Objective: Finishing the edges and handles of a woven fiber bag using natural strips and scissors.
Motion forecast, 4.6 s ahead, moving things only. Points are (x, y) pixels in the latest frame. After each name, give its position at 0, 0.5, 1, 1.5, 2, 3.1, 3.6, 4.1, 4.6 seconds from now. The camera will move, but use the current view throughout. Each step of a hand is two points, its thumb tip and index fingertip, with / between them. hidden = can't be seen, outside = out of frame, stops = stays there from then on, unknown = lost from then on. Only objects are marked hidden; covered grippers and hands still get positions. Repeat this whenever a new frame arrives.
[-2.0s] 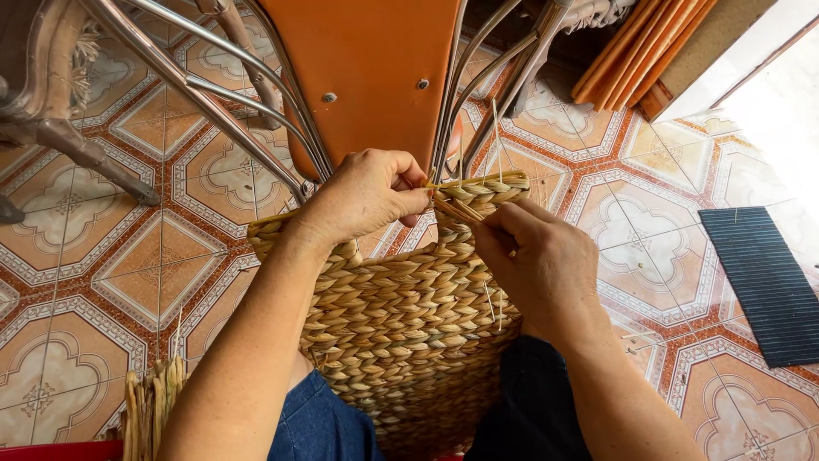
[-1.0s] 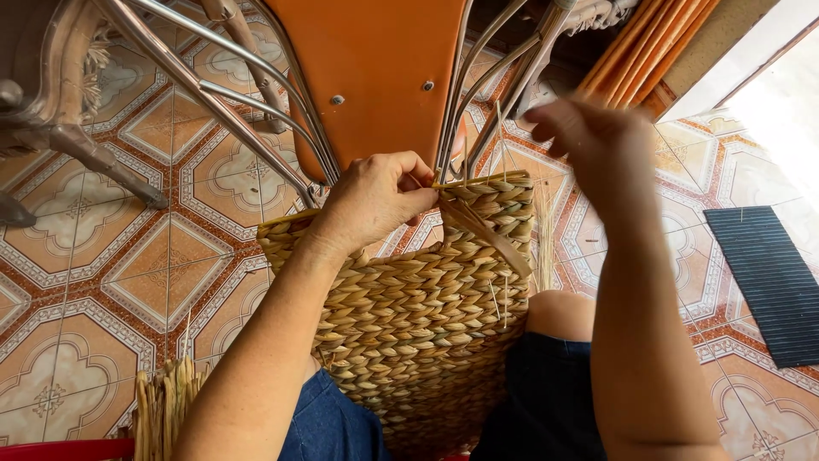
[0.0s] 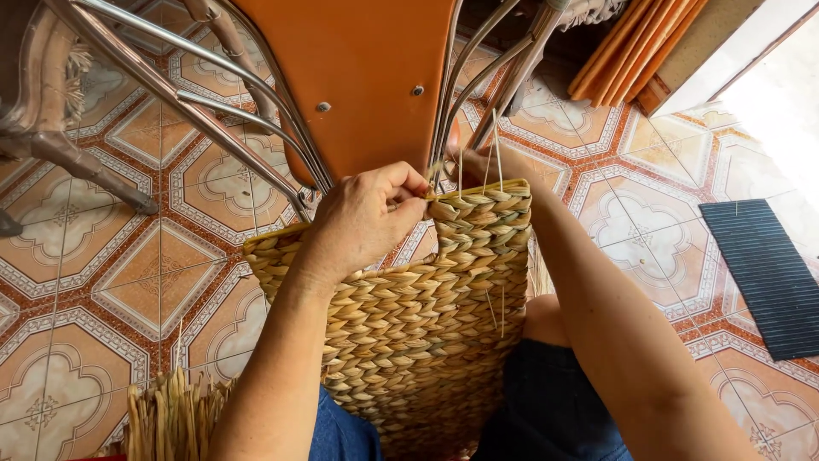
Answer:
flat tan fiber strip: (438, 173) (427, 169) (466, 145) (484, 126) (430, 92) (473, 292) (532, 240) (505, 188) (489, 202)
left hand: (423, 201)/(422, 195) (413, 200)/(417, 194) (414, 190)/(416, 186) (425, 190)/(423, 188) (426, 194)/(429, 186) (425, 187)/(429, 176) (427, 202)/(439, 182) (430, 204)/(431, 186) (423, 193)/(428, 184)
right hand: (448, 154)/(457, 179) (430, 187)/(426, 196) (474, 113)/(461, 123) (495, 98)/(479, 104) (431, 93)/(414, 92) (494, 319)/(480, 314) (584, 309)/(558, 324) (458, 222)/(465, 206) (439, 216)/(454, 201)

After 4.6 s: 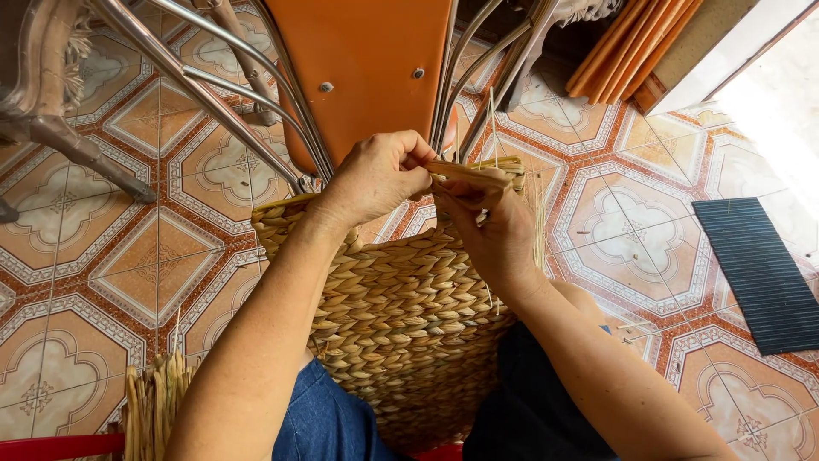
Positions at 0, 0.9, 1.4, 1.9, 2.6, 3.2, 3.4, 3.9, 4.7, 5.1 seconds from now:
flat tan fiber strip: (493, 186) (437, 209) (432, 195) (435, 209) (420, 196) (404, 195) (404, 196) (427, 210) (429, 197) (436, 191)
left hand: (428, 177)/(432, 169) (439, 187)/(435, 176) (438, 197)/(448, 175) (430, 183)/(441, 164) (418, 178)/(434, 172) (422, 201)/(425, 181) (422, 212)/(417, 185) (422, 193)/(435, 183) (413, 190)/(418, 187) (417, 192)/(430, 186)
right hand: (443, 199)/(458, 183) (467, 161)/(445, 164) (437, 190)/(421, 185) (437, 176)/(417, 173) (454, 187)/(444, 194) (458, 192)/(450, 200) (457, 193)/(448, 196) (445, 249)/(412, 228) (439, 240)/(426, 214) (436, 236)/(445, 222)

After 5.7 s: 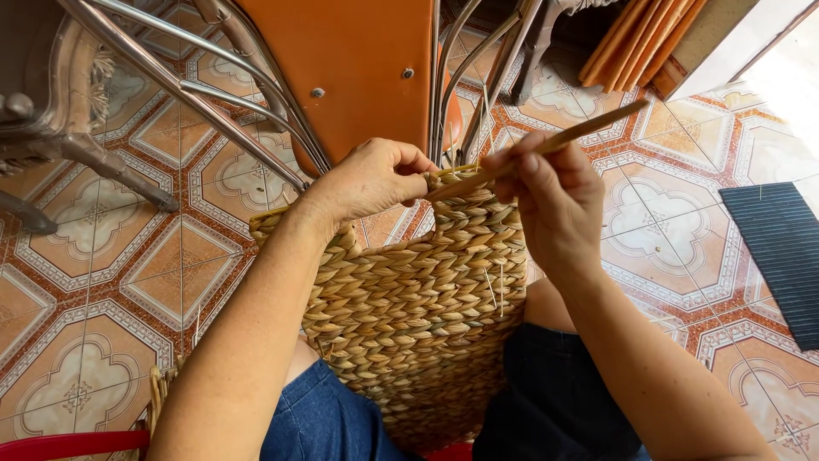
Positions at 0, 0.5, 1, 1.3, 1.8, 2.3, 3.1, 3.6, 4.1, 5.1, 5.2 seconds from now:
flat tan fiber strip: (537, 149) (474, 222) (451, 227) (447, 221) (432, 180) (424, 136) (488, 119) (492, 129) (493, 129) (508, 138) (508, 142)
left hand: (426, 188)/(434, 181) (437, 195)/(438, 181) (425, 185)/(432, 183) (411, 167)/(435, 176) (398, 136)/(405, 138) (401, 109)/(389, 99) (438, 197)/(426, 188) (407, 194)/(416, 168) (367, 137)/(380, 126) (403, 169)/(396, 168) (384, 151)/(390, 145)
right hand: (534, 159)/(521, 152) (479, 197)/(471, 206) (458, 220)/(456, 239) (452, 210)/(453, 225) (515, 125)/(505, 142) (425, 159)/(423, 169) (500, 112)/(480, 129) (508, 113)/(495, 120) (521, 108)/(498, 116) (531, 121)/(508, 130) (532, 127)/(508, 137)

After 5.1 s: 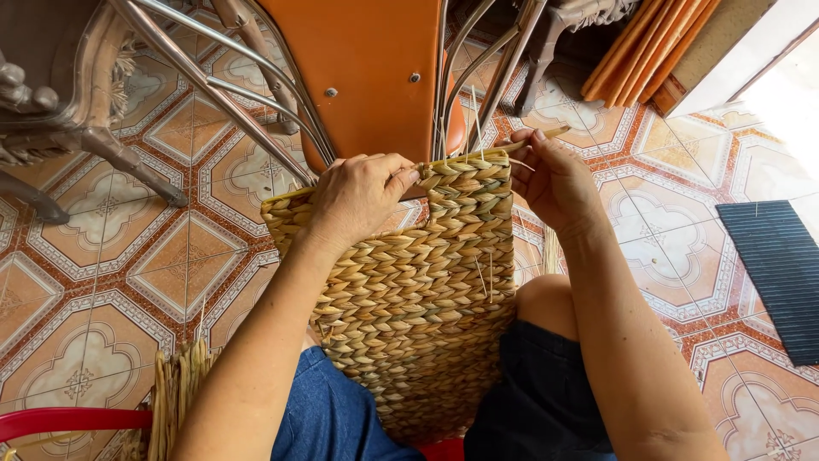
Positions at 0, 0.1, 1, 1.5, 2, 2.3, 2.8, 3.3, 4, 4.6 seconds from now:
woven fiber bag: (404, 292) (404, 294) (414, 307) (411, 298) (409, 298) (407, 298) (407, 299) (406, 303) (412, 273) (412, 273)
flat tan fiber strip: (518, 145) (518, 149) (537, 192) (513, 140) stops
black-handled metal scissors: hidden hidden hidden hidden hidden hidden hidden (552, 242) (615, 233) (511, 243)
left hand: (415, 171)/(408, 170) (398, 152)/(404, 147) (417, 236)/(421, 223) (437, 179)/(430, 170) (427, 189)/(421, 179) (426, 192)/(422, 178) (423, 193)/(418, 179) (417, 191)/(416, 179) (464, 245)/(467, 201) (501, 256)/(520, 240)
right hand: (541, 130)/(518, 138) (541, 136)/(518, 145) (538, 175)/(530, 171) (523, 171)/(511, 159) (479, 190)/(473, 183) (476, 199)/(472, 194) (490, 206)/(488, 203) (519, 214)/(519, 214) (650, 271)/(630, 249) (523, 300)/(509, 263)

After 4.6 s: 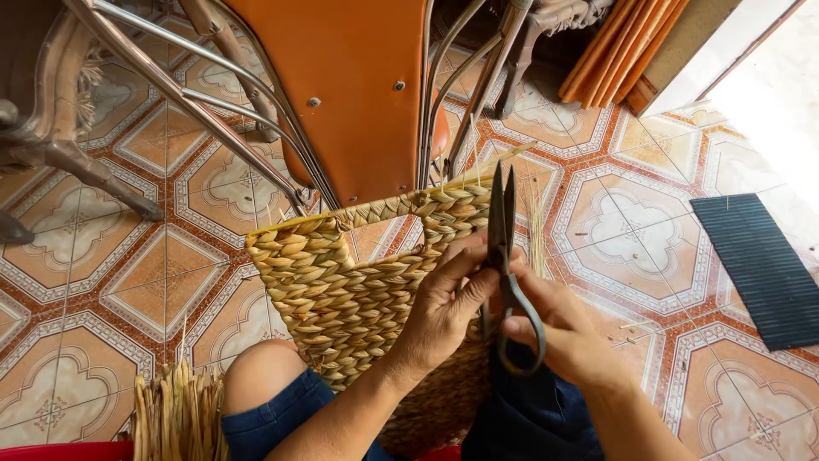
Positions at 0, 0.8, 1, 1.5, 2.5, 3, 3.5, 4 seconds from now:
black-handled metal scissors: (500, 256) (550, 176) (558, 181) (535, 162) (523, 168) (527, 166) (524, 169) (558, 165)
thin pale string ends: (475, 147) (478, 146) (475, 142) (435, 120) (416, 103) (443, 104) (430, 88) (449, 91)
left hand: (491, 272)/(510, 255) (475, 153)/(476, 144) (471, 158)/(468, 160) (439, 108)/(442, 121) (409, 88)/(415, 93) (471, 117)/(461, 133) (434, 72)/(434, 87) (450, 113)/(435, 94)
right hand: (514, 312)/(497, 274) (565, 217)/(551, 166) (569, 233)/(553, 184) (534, 186)/(520, 171) (528, 186)/(512, 176) (531, 183)/(512, 174) (529, 185)/(508, 176) (566, 192)/(553, 171)

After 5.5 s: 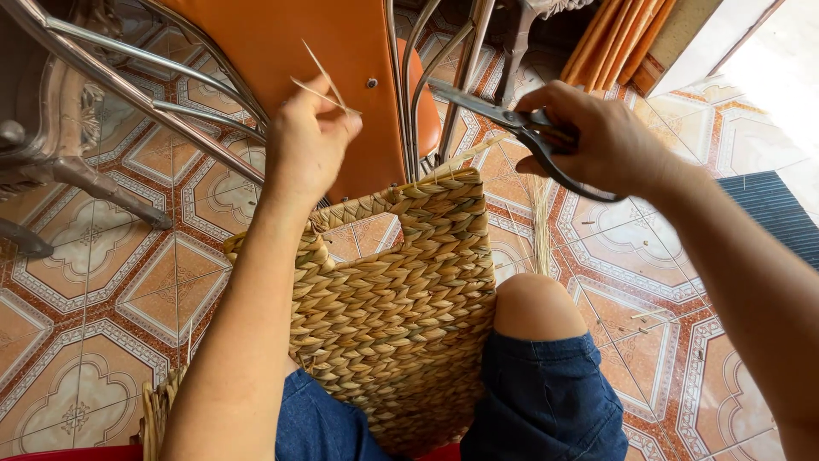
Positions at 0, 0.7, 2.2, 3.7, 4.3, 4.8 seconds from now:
woven fiber bag: (386, 307) (388, 321) stops
black-handled metal scissors: (522, 123) (452, 256) (564, 196) (490, 228) (466, 227) (554, 173)
left hand: (353, 118)/(329, 82) (423, 193)/(416, 198) (410, 207)/(409, 203) (375, 195)/(386, 186) (358, 198)/(370, 155) (399, 198)/(403, 190)
right hand: (522, 179)/(520, 130) (465, 258)/(447, 228) (544, 198)/(555, 177) (506, 257)/(500, 215) (479, 262)/(470, 205) (542, 186)/(549, 157)

